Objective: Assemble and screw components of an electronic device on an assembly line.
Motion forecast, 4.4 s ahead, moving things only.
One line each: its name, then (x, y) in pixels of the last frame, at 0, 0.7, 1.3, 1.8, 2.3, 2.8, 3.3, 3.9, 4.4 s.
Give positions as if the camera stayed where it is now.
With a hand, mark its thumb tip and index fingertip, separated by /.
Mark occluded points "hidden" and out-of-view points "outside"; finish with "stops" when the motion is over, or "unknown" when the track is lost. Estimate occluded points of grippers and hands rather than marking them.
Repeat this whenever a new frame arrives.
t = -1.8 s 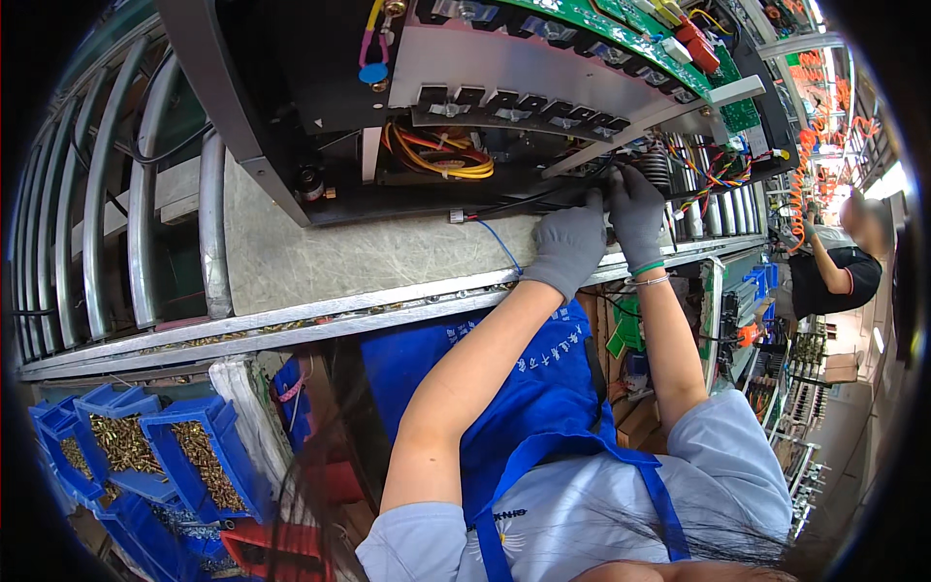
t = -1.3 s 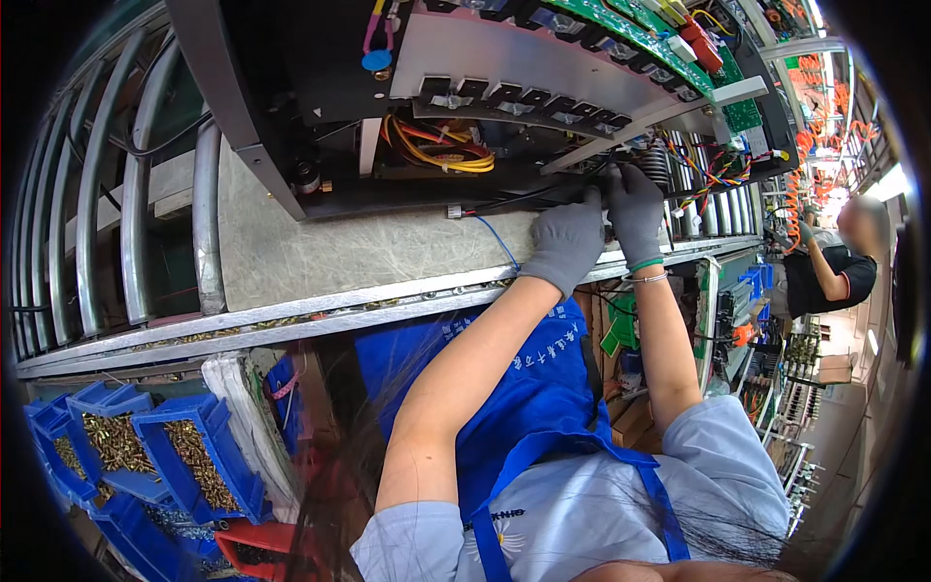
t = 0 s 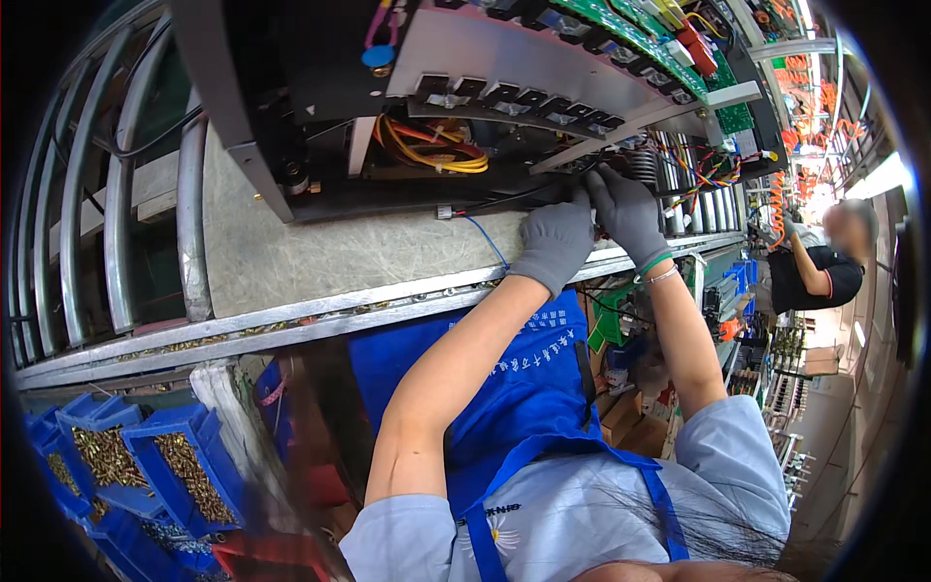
twisted multicolored wire with white connector: hidden (676, 190) (676, 190) (676, 190) (676, 190) (656, 244) (680, 248) (689, 195) (689, 195)
black sleeved cable bundle with blue lead: (509, 198) (520, 207) (534, 221) (557, 214) (557, 214) (557, 214) (557, 214) (511, 202) (502, 201)
left hand: (582, 222)/(574, 207) (572, 212)/(556, 201) (566, 210)/(551, 184) (592, 195)/(574, 178) (593, 165)/(573, 153) (602, 286)/(592, 292) (604, 238)/(592, 220) (579, 211)/(568, 182) (573, 229)/(565, 201)
right hand: (593, 183)/(596, 171) (576, 190)/(566, 175) (569, 175)/(579, 170) (631, 230)/(633, 208) (614, 208)/(611, 187) (615, 265)/(589, 254) (623, 252)/(607, 238) (601, 187)/(605, 179) (602, 178)/(601, 170)

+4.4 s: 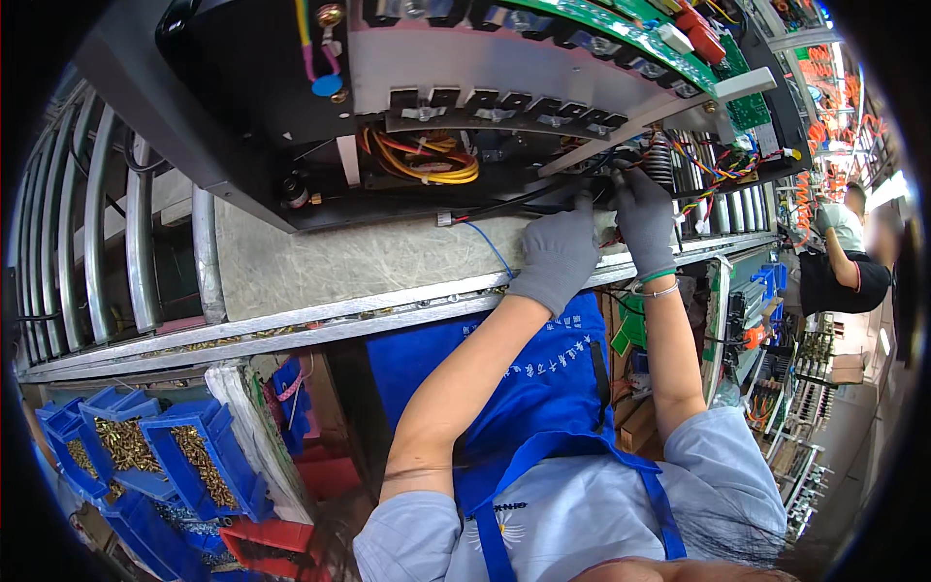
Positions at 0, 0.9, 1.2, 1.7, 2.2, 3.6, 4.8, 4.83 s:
black sleeved cable bundle with blue lead: (509, 204) (512, 203) (509, 203) (513, 203) (508, 205) (560, 214) (560, 196) (558, 195)
left hand: (588, 231)/(580, 201) (590, 227)/(583, 208) (590, 229)/(584, 209) (587, 231)/(579, 212) (590, 227)/(580, 198) (636, 192)/(622, 160) (662, 215)/(643, 177) (658, 221)/(639, 181)
right hand: (618, 177)/(618, 169) (619, 164)/(624, 158) (615, 171)/(616, 168) (609, 190)/(610, 173) (614, 202)/(615, 176) (633, 230)/(636, 215) stops

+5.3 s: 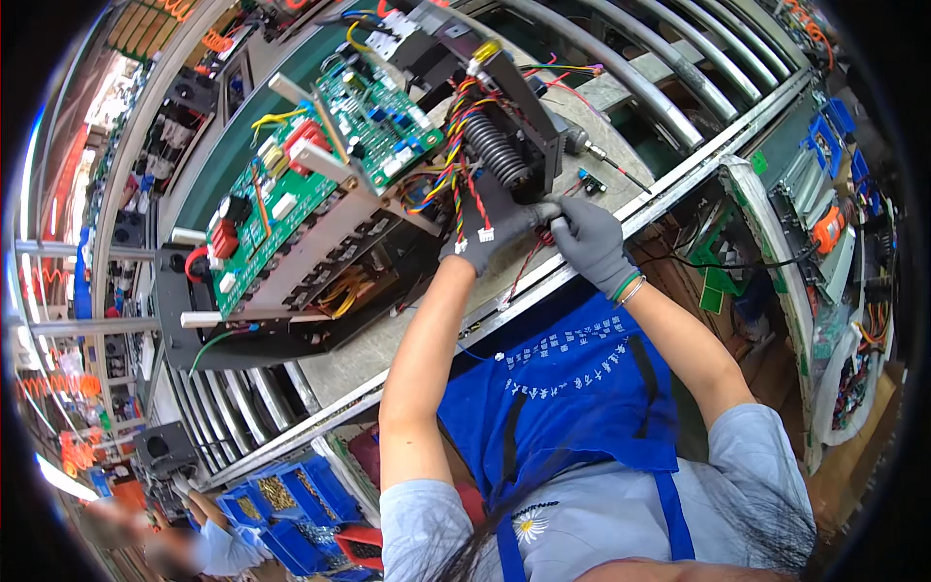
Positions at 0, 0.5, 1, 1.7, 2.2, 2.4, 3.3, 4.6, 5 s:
black sleeved cable bundle with blue lead: (422, 284) (438, 276) (426, 280) (429, 279) (429, 280) (432, 278) (429, 281) (428, 278) (441, 268)
left hand: (552, 210)/(529, 174) (545, 200)/(512, 163) (540, 210)/(517, 170) (528, 204)/(510, 173) (541, 207)/(516, 170) (545, 211)/(519, 174) (519, 187)/(502, 167) (517, 206)/(512, 188) (543, 209)/(534, 198)

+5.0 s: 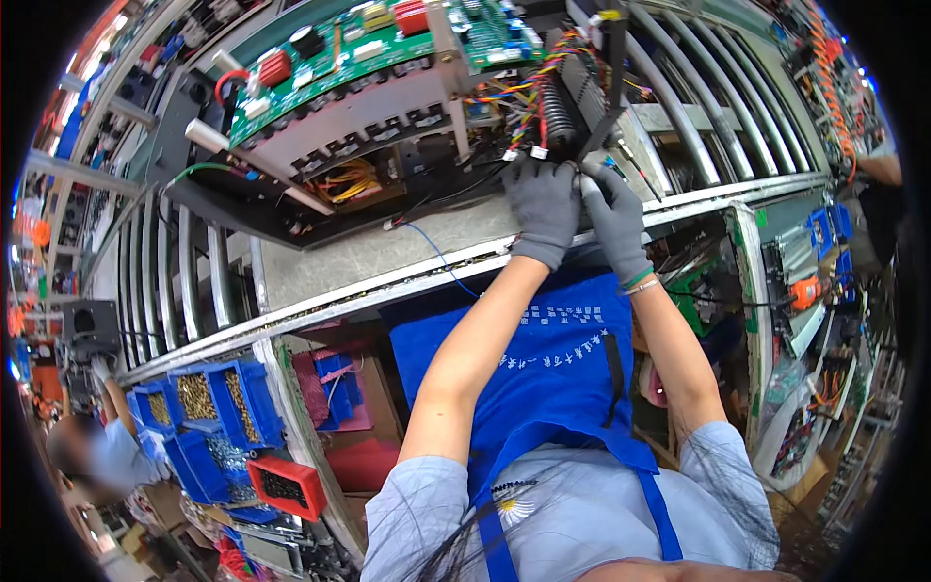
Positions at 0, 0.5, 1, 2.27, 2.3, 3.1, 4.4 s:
small green circuit board with blue component: (618, 172) (618, 172) (618, 172) (618, 172) (618, 172) (533, 181) (533, 175)
black sleeved cable bundle with blue lead: (458, 196) (469, 191) (468, 188) (502, 176) (505, 172) (446, 197) (443, 196)
left hand: (576, 177)/(571, 164) (569, 174)/(557, 154) (565, 173)/(557, 156) (484, 227)/(488, 193) (495, 224)/(502, 189) (533, 189)/(520, 173) (530, 189)/(514, 164)
right hand: (589, 182)/(589, 169) (575, 160)/(575, 178) (565, 153)/(571, 165) (559, 170)/(556, 178) (558, 170)/(556, 179) (544, 167)/(540, 175) (546, 166)/(540, 174)

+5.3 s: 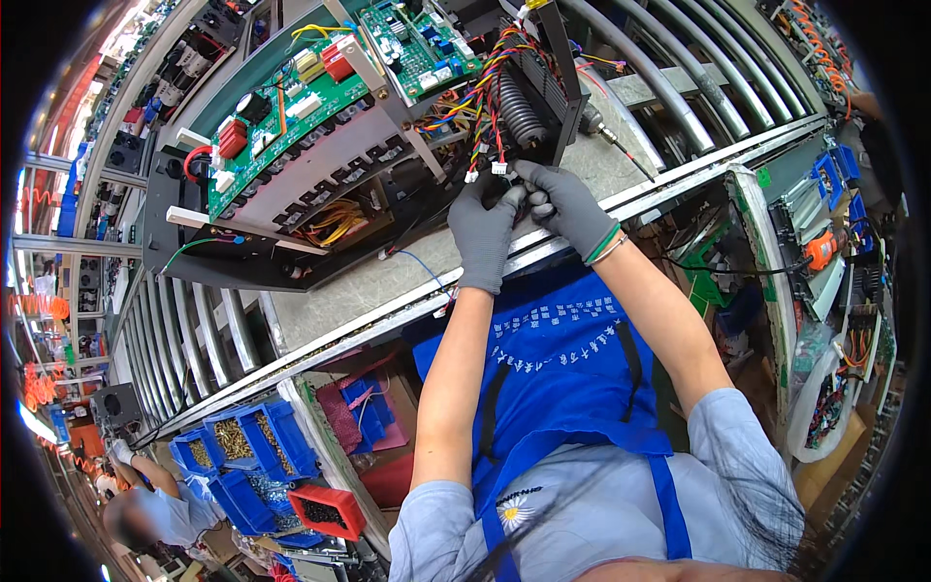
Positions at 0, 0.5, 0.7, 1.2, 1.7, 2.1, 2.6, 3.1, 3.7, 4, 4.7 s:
small green circuit board with blue component: (514, 175) (516, 175) (512, 176) (514, 174) (514, 173) (516, 174) (535, 165) (547, 160) hidden hidden (556, 181)
red and black wire with ferrite ring: (451, 298) (451, 298) (451, 298) (451, 298) (451, 298) (451, 298) (451, 298) (478, 275) (509, 249) (551, 281) (510, 252)
black sleeved cable bundle with blue lead: (426, 221) (428, 220) (426, 221) (428, 221) (428, 220) (428, 220) (433, 207) (429, 204) (448, 208) stops
left hand: (516, 193)/(497, 175) (521, 193)/(501, 174) (516, 193)/(495, 173) (527, 192)/(500, 170) (521, 192)/(496, 171) (523, 190)/(500, 170) (538, 200)/(519, 156) (519, 194)/(526, 163) (503, 243)/(497, 215) (510, 278)/(514, 263) (499, 249)/(508, 235)
right hand: (524, 165)/(523, 172) (527, 162)/(527, 173) (525, 167)/(526, 178) (527, 165)/(527, 173) (528, 165)/(526, 172) (526, 164)/(524, 170) (546, 148)/(540, 156) (556, 139)/(561, 151) (536, 177)/(557, 172) (531, 227)/(525, 209) (547, 232)/(545, 225)

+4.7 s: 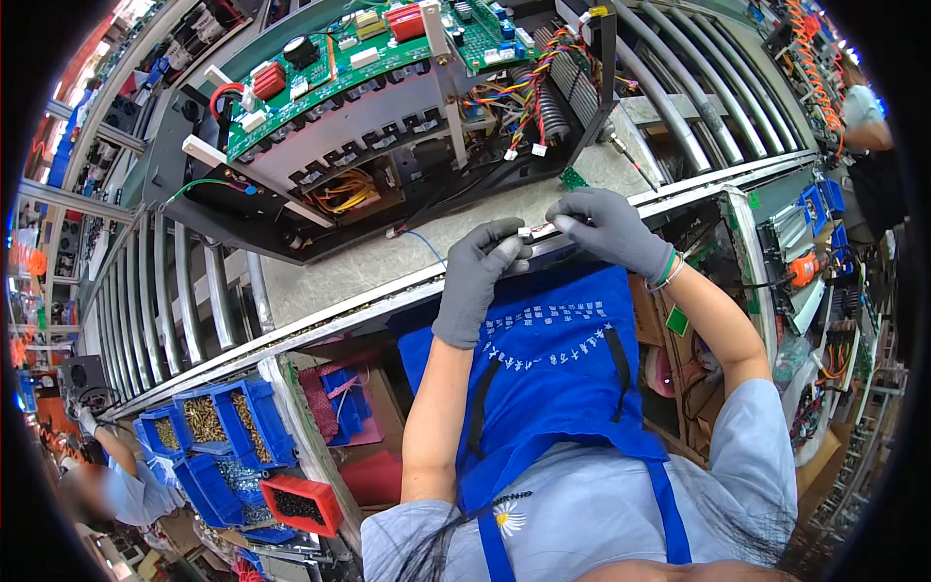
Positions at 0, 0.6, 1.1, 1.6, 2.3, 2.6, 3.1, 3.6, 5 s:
red and black wire with ferrite ring: (541, 230) (561, 212) (528, 200) (524, 201) (524, 202) (526, 200) (525, 211) (521, 191) hidden
black sleeved cable bundle with blue lead: (463, 199) (463, 199) (461, 201) (463, 198) (464, 198) (464, 199) (458, 205) (453, 204) (401, 213)
left hand: (513, 236)/(520, 226) (522, 195)/(493, 168) (531, 203)/(508, 177) (531, 203)/(511, 179) (533, 202)/(514, 181) (531, 203)/(513, 181) (527, 206)/(509, 185) (561, 217)/(552, 199) (490, 191)/(476, 187)
right hand: (560, 225)/(558, 219) (538, 162)/(543, 158) (540, 152)/(535, 146) (530, 152)/(533, 147) (537, 155)/(530, 142) (528, 155)/(528, 145) (519, 177)/(528, 172) (562, 178)/(577, 172) (466, 134)/(466, 131)

